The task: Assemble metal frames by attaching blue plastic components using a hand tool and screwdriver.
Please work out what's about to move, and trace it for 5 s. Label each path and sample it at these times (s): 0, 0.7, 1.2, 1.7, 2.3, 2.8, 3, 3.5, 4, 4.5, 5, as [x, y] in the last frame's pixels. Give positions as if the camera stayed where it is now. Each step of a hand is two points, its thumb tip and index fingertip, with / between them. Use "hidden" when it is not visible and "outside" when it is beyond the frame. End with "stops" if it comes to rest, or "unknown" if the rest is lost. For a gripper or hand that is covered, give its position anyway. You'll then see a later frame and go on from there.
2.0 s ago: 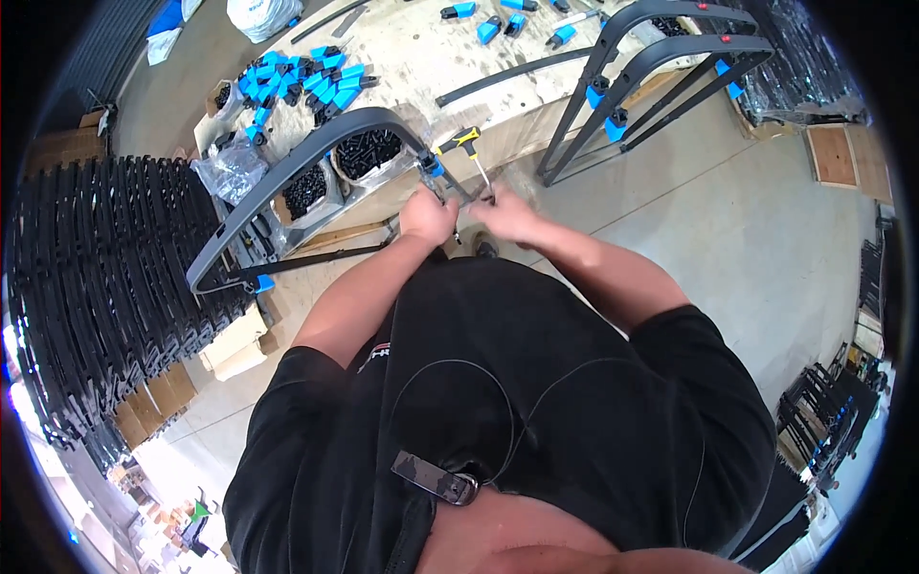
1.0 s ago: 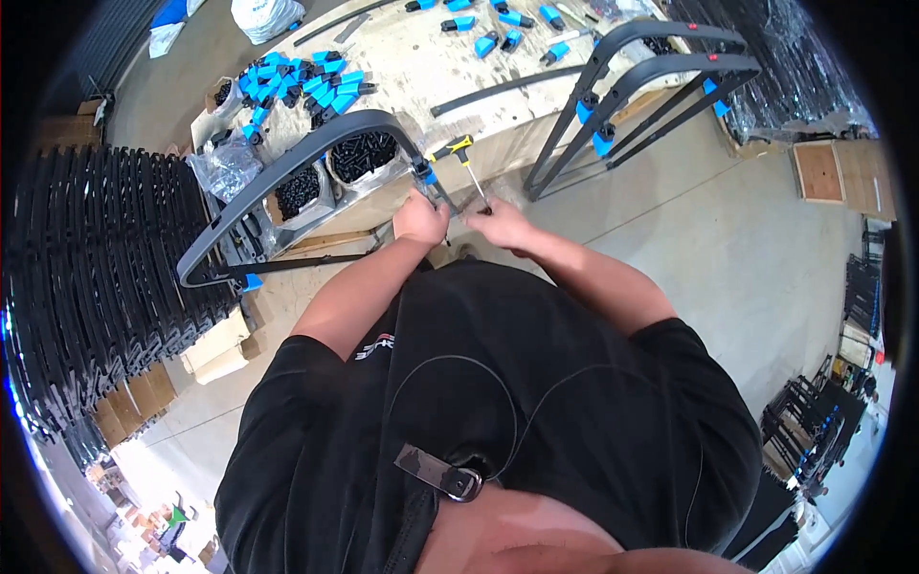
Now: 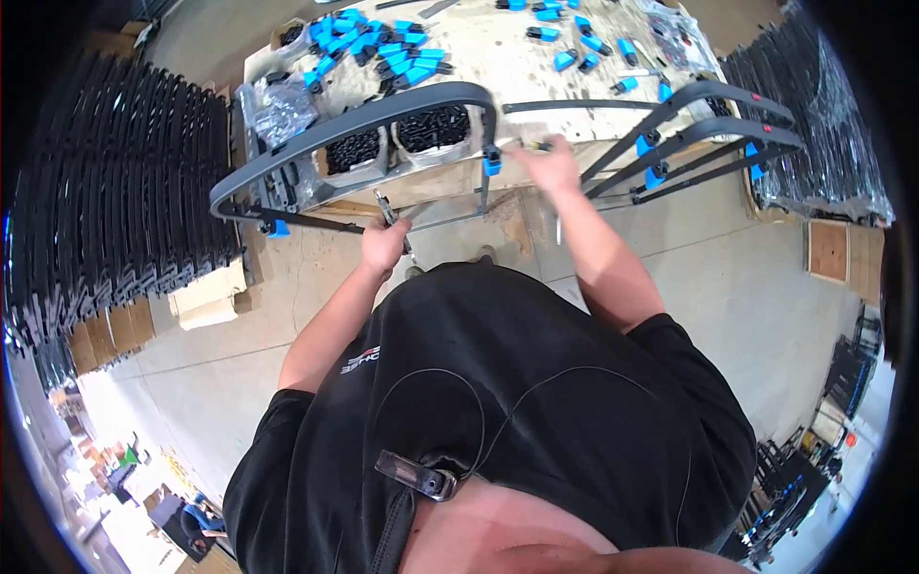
black metal frame with blue fittings: [345, 123] [345, 123] [345, 123] [345, 123] [345, 123] [339, 132] [341, 133] [348, 138] [342, 143] [330, 146] [338, 148]
yellow and black T-handle screwdriver: [543, 152] [450, 196] [543, 123] [525, 117] [525, 89] stops
silver metal hand tool: [391, 218] [461, 205] [541, 143] [518, 122] [520, 104] stops
left hand: [406, 221]/[402, 226] [395, 244]/[396, 221] [344, 287]/[343, 284] [354, 273]/[349, 273] [314, 274]/[308, 275] [288, 213]/[277, 219] [289, 210]/[282, 218] [297, 226]/[278, 226] [301, 231]/[295, 237] [286, 228]/[286, 237] [294, 232]/[297, 241]
right hand: [513, 151]/[550, 143] [441, 201]/[449, 171] [530, 124]/[548, 114] [512, 118]/[529, 107] [540, 141]/[562, 128] [491, 151]/[515, 148] [494, 151]/[513, 152] [493, 171]/[513, 168] [507, 160]/[503, 170] [507, 151]/[503, 172] [504, 152]/[510, 168]

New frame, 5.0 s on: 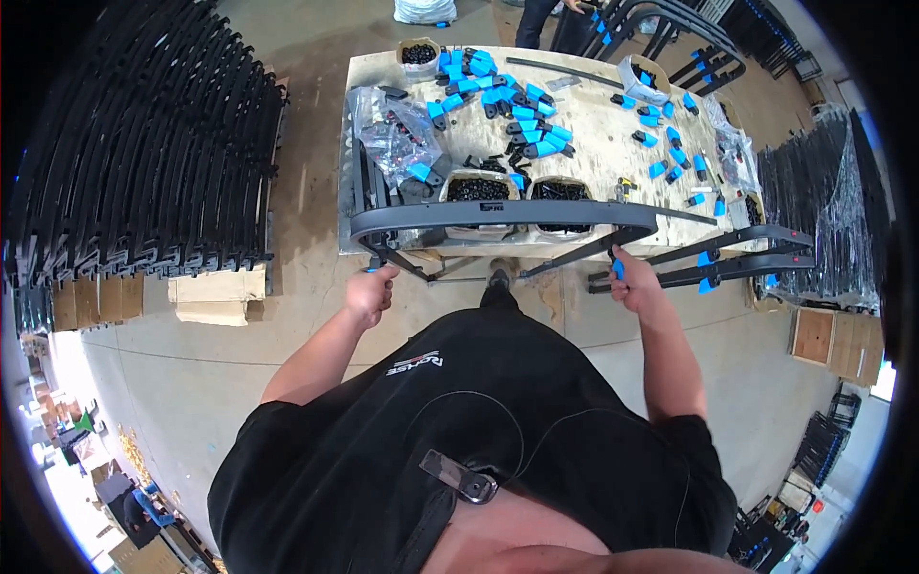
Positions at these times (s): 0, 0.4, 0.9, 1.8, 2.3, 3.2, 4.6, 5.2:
black metal frame with blue fittings: [505, 212] [499, 208] [503, 199] [508, 198] [487, 216] [476, 241] [484, 204] [482, 203]
left hand: [395, 271]/[392, 280] [393, 267]/[371, 253] [394, 277]/[381, 266] [388, 277]/[378, 269] [400, 258]/[391, 247] [392, 133]/[381, 123] [488, 212]/[520, 183] [475, 209]/[493, 171]
right hand: [615, 249]/[616, 264] [601, 263]/[610, 272] [589, 264]/[602, 250] [663, 216]/[687, 206] [500, 140]/[505, 132] [497, 164]/[497, 153] [504, 145]/[510, 136] [505, 144]/[514, 139]

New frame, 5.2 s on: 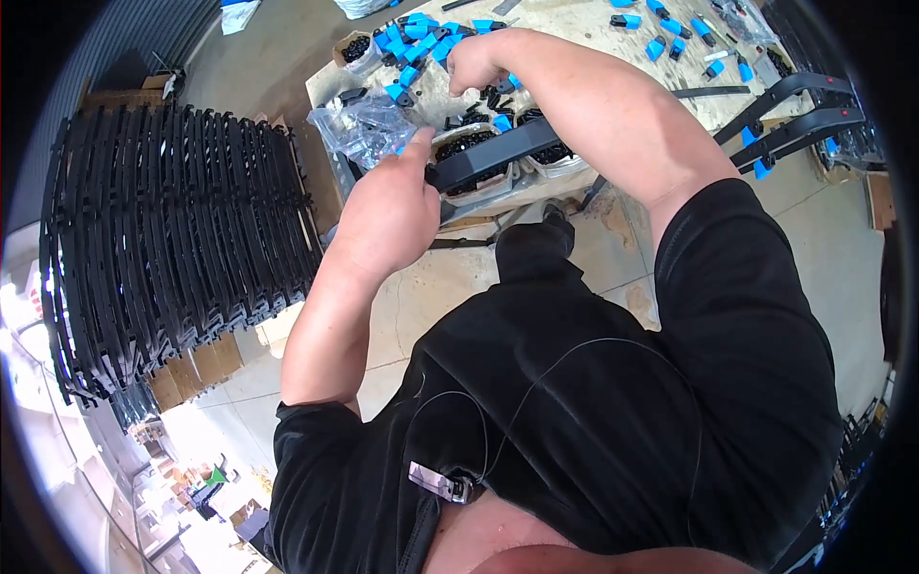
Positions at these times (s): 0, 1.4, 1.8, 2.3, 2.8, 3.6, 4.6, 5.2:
black metal frame with blue fittings: [457, 166] [456, 166] [457, 168] [455, 166] [449, 182] [568, 223] [825, 143] [826, 131]
small red plastic insert: hidden [424, 170] [432, 173] [432, 172] [432, 200] [571, 234] [857, 171] [855, 157]
left hand: [416, 187]/[423, 138] [451, 196]/[416, 148] [417, 197]/[410, 162] [427, 206]/[394, 151] [406, 238]/[377, 240] [454, 256]/[442, 259] [822, 201]/[816, 192] [823, 172]/[816, 166]
right hand: [455, 96]/[467, 86] [453, 95]/[463, 85] [451, 98]/[462, 88] [465, 93]/[472, 84] [443, 113]/[459, 105] [766, 182]/[751, 158] [845, 265]/[836, 265] [752, 342]/[744, 350]

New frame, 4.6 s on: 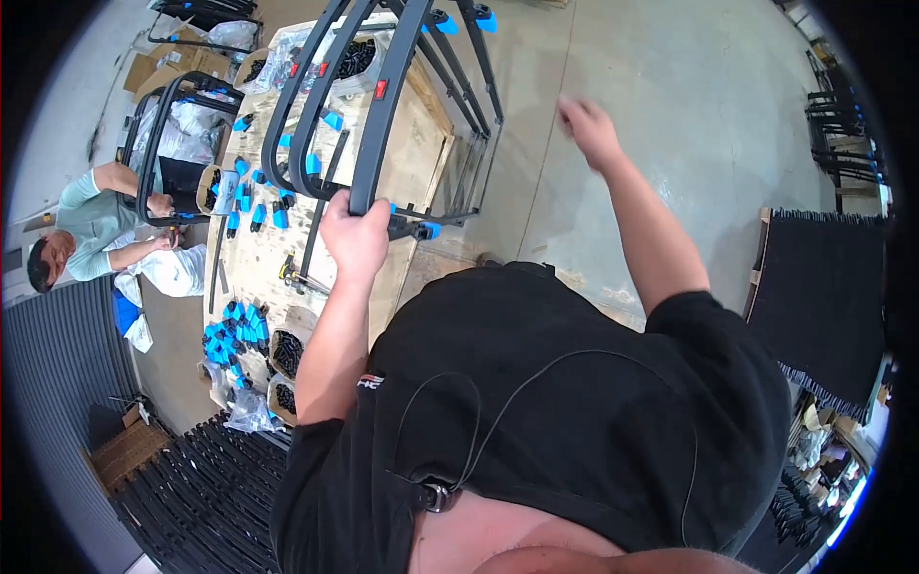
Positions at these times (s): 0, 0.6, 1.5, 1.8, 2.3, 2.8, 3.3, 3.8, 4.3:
black metal frame with blue fittings: [386, 89] [387, 62] [378, 78] [427, 79] stops
small red plastic insert: [381, 89] [389, 58] [367, 69] [375, 64] hidden hidden hidden hidden hidden
left hand: [383, 201]/[373, 205] [376, 156]/[369, 160] [359, 163]/[346, 166] [358, 233]/[334, 226] [425, 448]/[435, 449] [446, 464]/[454, 462] [440, 504]/[441, 503] outside outside
right hand: [562, 104]/[560, 116] [604, 250]/[609, 260] [577, 227]/[584, 232] [544, 224]/[555, 231] [487, 219]/[495, 219] [362, 411]/[363, 400] [300, 495]/[300, 490] [306, 521]/[305, 517] [295, 504]/[295, 497]

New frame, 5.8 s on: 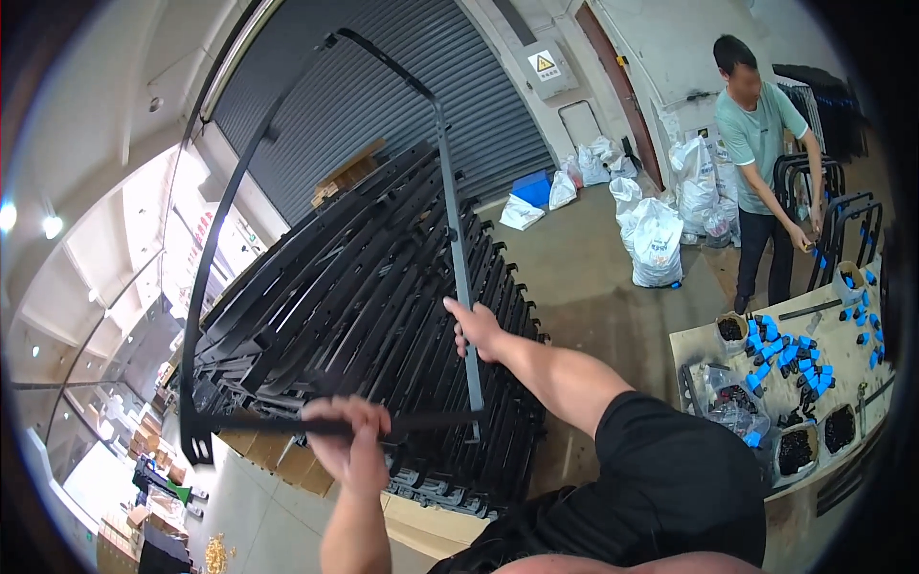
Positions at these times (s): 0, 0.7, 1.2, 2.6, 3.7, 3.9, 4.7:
bare black metal frame: [323, 237] [309, 402] [351, 416] [779, 512] [818, 446] stops
left hand: [368, 421]/[335, 411] outside outside [688, 549]/[689, 556] [741, 465]/[746, 476] [729, 472]/[735, 478] outside
right hand: [447, 301]/[458, 317] [368, 339]/[394, 353] outside [837, 489]/[833, 497] unknown

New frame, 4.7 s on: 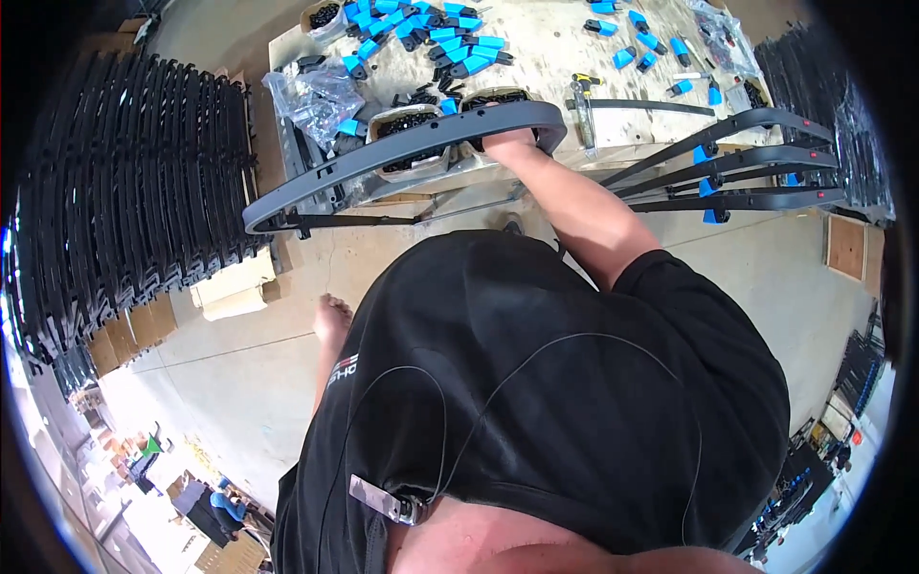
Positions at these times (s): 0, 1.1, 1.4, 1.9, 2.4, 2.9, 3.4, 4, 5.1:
bare black metal frame: [402, 145] [402, 145] [402, 145] [402, 145] [402, 145] [372, 157] [401, 151] [419, 159] [396, 138]
handful of black bolts: hidden [551, 256] [552, 259] [492, 204] [504, 209] hidden hidden hidden hidden
bunch of blue and black plastic components: hidden hidden hidden hidden hidden hidden [483, 51] [472, 55] [499, 202]
left hand: [325, 294]/[334, 301] [423, 150]/[432, 135] [416, 153]/[424, 141] [424, 155]/[423, 158] [391, 207]/[387, 200] [329, 157]/[321, 151] [336, 152]/[321, 152] [320, 161]/[310, 157] [492, 222]/[488, 194]
right hand: [484, 122]/[484, 118] [553, 237]/[548, 243] [556, 241]/[553, 248] [492, 177]/[484, 190] [499, 181]/[517, 204] [585, 186]/[591, 212] [566, 74]/[570, 81] [495, 60]/[496, 58] [495, 230]/[516, 202]

